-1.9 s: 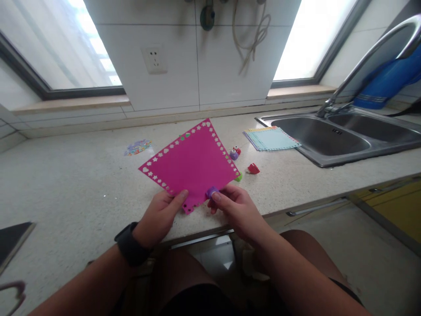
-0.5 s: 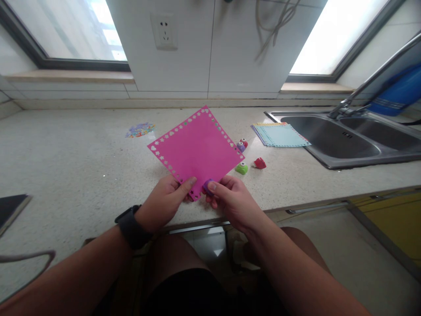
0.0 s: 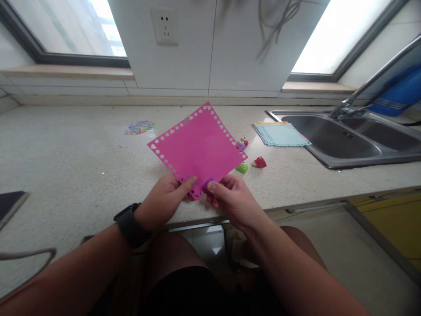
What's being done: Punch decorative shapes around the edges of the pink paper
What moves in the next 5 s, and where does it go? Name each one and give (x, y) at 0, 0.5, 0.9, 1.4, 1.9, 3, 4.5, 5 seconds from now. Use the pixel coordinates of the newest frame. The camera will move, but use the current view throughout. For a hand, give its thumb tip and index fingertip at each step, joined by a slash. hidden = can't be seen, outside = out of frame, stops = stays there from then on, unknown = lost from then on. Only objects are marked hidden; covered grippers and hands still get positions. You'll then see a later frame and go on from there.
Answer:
pink paper sheet: (198, 151) (195, 151) (188, 147) (191, 148) (194, 147) (168, 137) (174, 139) (173, 139)
purple craft punch: (209, 186) (209, 185) (227, 173) (241, 165) hidden (235, 162) stops
purple craft punch: (241, 146) (241, 146) (241, 146) (241, 146) (241, 146) (240, 145) (230, 154) (233, 154)
left hand: (198, 177)/(194, 195) (197, 177)/(193, 195) (193, 171)/(195, 186) (189, 166)/(199, 170) (188, 165)/(196, 169) (172, 156)/(176, 157) (190, 164)/(188, 166) (191, 165)/(187, 169)
right hand: (206, 183)/(207, 189) (208, 183)/(207, 187) (230, 168)/(224, 175) (240, 163)/(237, 164) (236, 160)/(232, 159) (237, 147)/(235, 144) (221, 164)/(231, 149) (219, 163)/(237, 148)

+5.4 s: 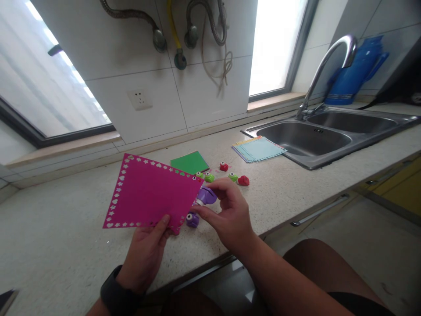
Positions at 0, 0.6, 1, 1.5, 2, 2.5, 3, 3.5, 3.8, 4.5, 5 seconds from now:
pink paper sheet: (151, 193) (150, 195) (154, 195) (168, 193) (170, 194) (168, 194) (167, 194) (167, 194) (166, 194) (166, 194) (163, 193)
purple craft punch: (207, 197) (198, 208) (199, 209) (192, 215) (189, 221) (191, 221) (191, 219) (191, 219) (192, 220) (193, 219) (199, 211)
left hand: (173, 215)/(171, 219) (171, 216)/(171, 220) (171, 215)/(173, 219) (175, 216)/(176, 234) (176, 218)/(176, 236) (177, 220)/(177, 240) (178, 221)/(176, 243) (178, 221)/(176, 246) (178, 222)/(176, 247) (180, 222)/(177, 245) (176, 219)/(173, 244)
right hand: (192, 210)/(206, 189) (185, 224)/(198, 200) (190, 219)/(198, 202) (190, 214)/(189, 218) (185, 219)/(186, 224) (186, 217)/(189, 224) (186, 217)/(190, 224) (186, 218)/(189, 222) (186, 218)/(190, 223) (188, 215)/(193, 222) (196, 206)/(198, 211)

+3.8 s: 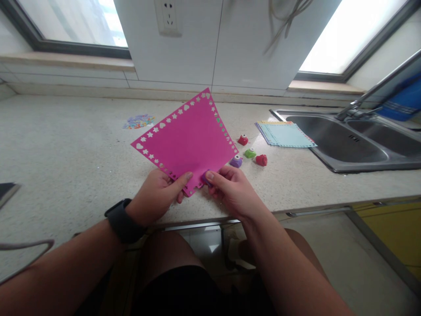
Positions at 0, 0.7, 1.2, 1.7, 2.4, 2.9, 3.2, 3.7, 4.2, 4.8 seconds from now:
pink paper sheet: (187, 142) (187, 141) (182, 140) (183, 140) (189, 146) (195, 151) (196, 153) (187, 150) (183, 149) (160, 132)
purple craft punch: (207, 177) (208, 177) (217, 171) (238, 162) (247, 165) stops
red craft punch: (243, 140) (243, 140) (243, 140) (243, 140) (243, 140) (243, 140) (243, 140) (243, 140) (243, 140) (234, 108)
left hand: (192, 175)/(185, 197) (194, 175)/(187, 196) (190, 171)/(182, 193) (185, 167)/(184, 178) (179, 162)/(190, 163) (178, 167)/(190, 167) (177, 166)/(190, 168) (187, 169)/(186, 167) (186, 167)/(180, 181) (175, 144)/(173, 146)
right hand: (204, 173)/(204, 180) (208, 171)/(209, 180) (221, 164)/(217, 171) (234, 161)/(233, 159) (247, 158)/(247, 160) (255, 149)/(252, 144) (223, 158)/(220, 163) (223, 155)/(217, 157) (248, 128)/(248, 129) (244, 95)/(242, 99)

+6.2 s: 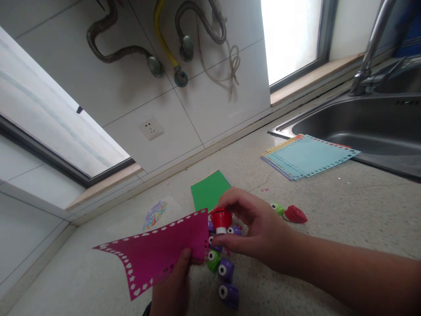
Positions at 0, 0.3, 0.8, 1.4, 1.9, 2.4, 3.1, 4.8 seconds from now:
pink paper sheet: (163, 249) (164, 249) (174, 237) (176, 226) stops
red craft punch: (221, 220) (220, 223) (215, 225) (202, 243) (200, 248) (200, 248) (198, 251) (242, 197)
left hand: (177, 264)/(187, 250) (181, 264)/(189, 250) (186, 258)/(192, 251) (191, 249)/(194, 271) (191, 250)/(193, 267) (192, 249)/(194, 265) (192, 251)/(195, 270) (179, 249)/(182, 248)
right hand: (212, 244)/(218, 215) (210, 248)/(216, 218) (207, 235)/(214, 230) (200, 240)/(208, 248) (198, 243)/(210, 251) (198, 243)/(208, 251) (198, 246)/(207, 252) (238, 190)/(248, 195)

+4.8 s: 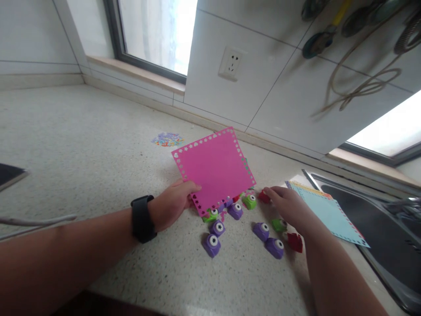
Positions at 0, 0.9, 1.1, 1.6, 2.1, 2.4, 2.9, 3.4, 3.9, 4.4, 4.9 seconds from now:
pink paper sheet: (214, 169) (218, 178) (219, 179) (223, 182) (212, 161) (205, 156) (206, 157) (208, 160) (202, 158) (197, 161) (200, 160)
green craft punch: hidden hidden hidden hidden (242, 192) (242, 192) (244, 195) (271, 183) (303, 194) (288, 209) (271, 195)
left hand: (205, 186)/(203, 187) (203, 193)/(212, 188) (202, 199)/(217, 188) (207, 212)/(221, 205) (209, 185)/(211, 189) (207, 177)/(209, 176) (208, 179)/(211, 181) (212, 181)/(214, 181) (211, 191)/(210, 200) (208, 190)/(210, 186) (201, 199)/(206, 190)
right hand: (264, 188)/(262, 197) (268, 186)/(265, 187) (270, 181)/(265, 181) (251, 195)/(252, 190) (265, 184)/(259, 181) (255, 189)/(252, 187) (241, 200)/(240, 192) (265, 184)/(266, 181) (279, 207)/(302, 184) (267, 221)/(281, 199) (261, 198)/(256, 186)

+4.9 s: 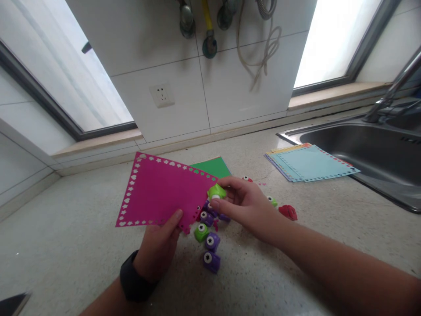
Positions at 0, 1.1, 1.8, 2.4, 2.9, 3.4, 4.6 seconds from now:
pink paper sheet: (166, 191) (172, 192) (171, 193) (170, 191) (167, 190) (168, 192) (187, 195)
green craft punch: (216, 194) (204, 206) (203, 207) (202, 207) (202, 207) (222, 185) hidden
left hand: (183, 225)/(186, 213) (188, 215)/(189, 217) (188, 214)/(191, 206) (188, 214)/(190, 206) (187, 215)/(188, 231) (183, 211)/(183, 222) (186, 213)/(188, 199)
right hand: (208, 203)/(210, 190) (199, 205)/(204, 212) (198, 205)/(204, 213) (198, 206)/(203, 213) (198, 204)/(202, 210) (218, 183)/(223, 190) (227, 187)/(224, 187)

